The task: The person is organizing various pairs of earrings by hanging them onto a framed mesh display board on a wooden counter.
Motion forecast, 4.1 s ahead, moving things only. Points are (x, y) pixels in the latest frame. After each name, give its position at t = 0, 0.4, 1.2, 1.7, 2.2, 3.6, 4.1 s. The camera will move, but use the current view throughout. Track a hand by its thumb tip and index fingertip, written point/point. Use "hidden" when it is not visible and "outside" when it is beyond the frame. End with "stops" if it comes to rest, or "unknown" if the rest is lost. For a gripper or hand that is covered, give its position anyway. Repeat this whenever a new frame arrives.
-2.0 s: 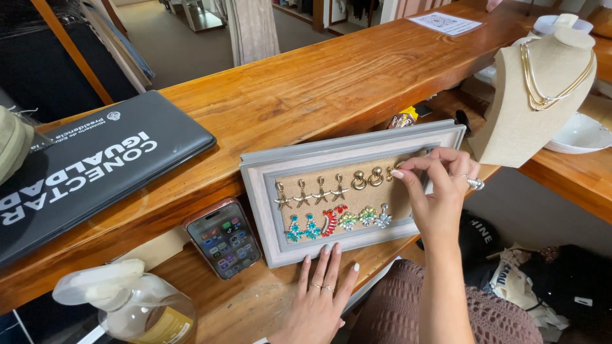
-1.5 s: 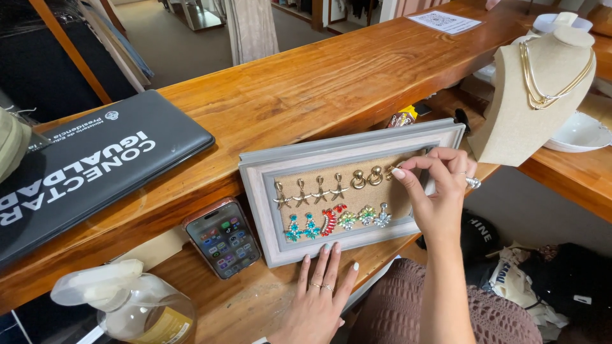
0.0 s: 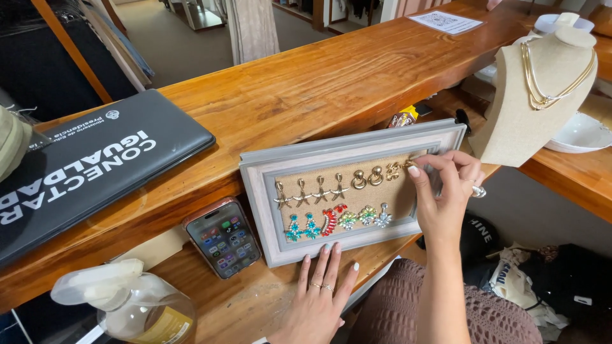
right hand: (413, 167)/(417, 161) (413, 165)/(417, 166) (414, 161)/(417, 161) (425, 161)/(436, 154) (410, 167)/(413, 164) (415, 167)/(418, 166) (412, 164)/(413, 166)

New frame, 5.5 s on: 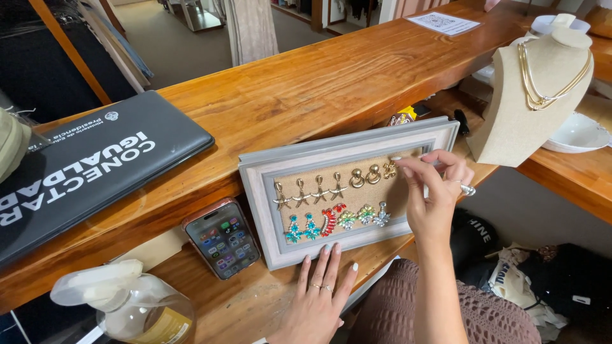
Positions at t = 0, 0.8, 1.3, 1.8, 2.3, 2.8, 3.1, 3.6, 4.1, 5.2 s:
right hand: (406, 165)/(397, 164) (424, 166)/(413, 161) (423, 169)/(407, 165) (423, 170)/(408, 164) (422, 169)/(408, 165) (422, 172)/(412, 163) (424, 171)/(412, 164) (420, 183)/(407, 176) (413, 189)/(401, 178) (430, 195)/(441, 184)

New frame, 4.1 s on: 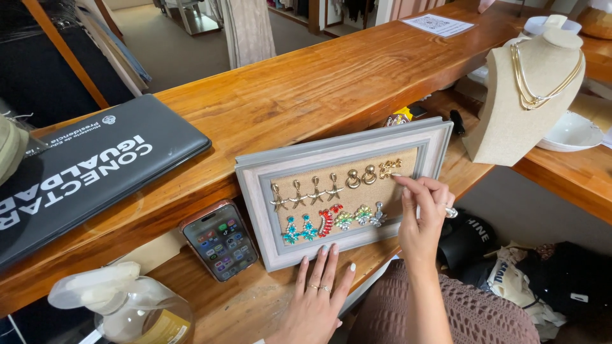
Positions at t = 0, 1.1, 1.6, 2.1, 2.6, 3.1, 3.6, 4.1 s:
gold ball-and-hoop earring: (352, 180) (352, 180) (352, 180) (353, 181) (357, 198) stops
right hand: (408, 188)/(396, 178) (426, 195)/(437, 183) (363, 182)/(375, 171) (356, 180)/(363, 176) (361, 199)/(366, 196) (355, 197)/(377, 191) (371, 180)/(378, 172) (371, 185)/(382, 181)

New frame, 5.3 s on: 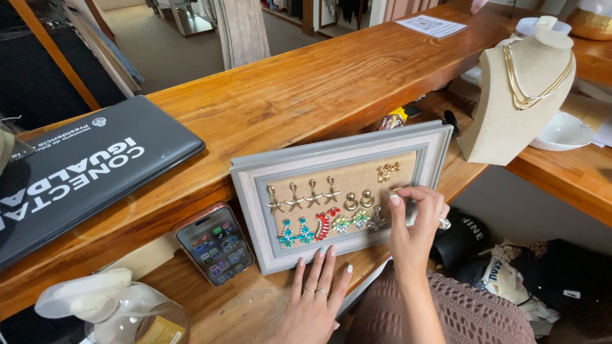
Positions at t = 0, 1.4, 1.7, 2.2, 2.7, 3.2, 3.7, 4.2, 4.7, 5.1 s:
right hand: (395, 197)/(398, 196) (342, 189)/(340, 180) (375, 199)/(372, 191) (363, 204)/(374, 200) (371, 206)/(376, 206) (383, 198)/(385, 202) (385, 199)/(387, 203) (383, 194)/(396, 199) (346, 207)/(359, 202) (355, 211)/(365, 212)

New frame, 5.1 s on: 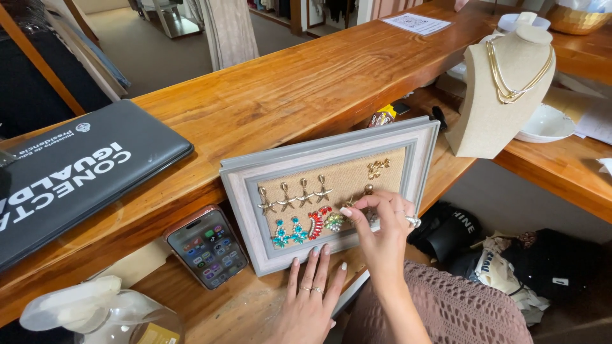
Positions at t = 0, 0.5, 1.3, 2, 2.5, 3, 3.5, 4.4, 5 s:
gold ball-and-hoop earring: (349, 203) (383, 191) stops
gold ball-and-hoop earring: (368, 190) (368, 190) (368, 190) (368, 190) (367, 191) (391, 193) (394, 189) stops
right hand: (347, 208)/(357, 209) (389, 193)/(391, 192) (387, 190)/(388, 190) (380, 196)/(389, 190) (363, 194)/(374, 195) (390, 195)/(401, 194) (400, 186)/(401, 185) stops

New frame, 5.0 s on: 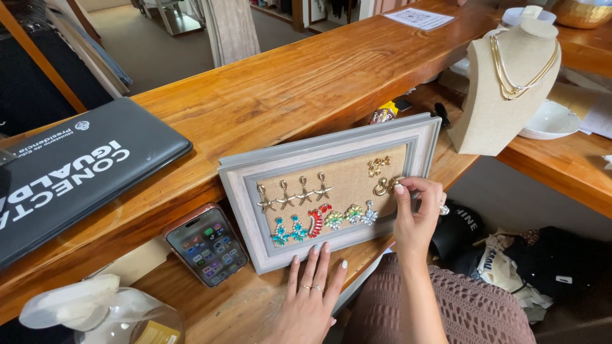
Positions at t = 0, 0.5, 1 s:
right hand: (399, 185)/(400, 183) (404, 180)/(410, 181) (371, 174)/(383, 175)

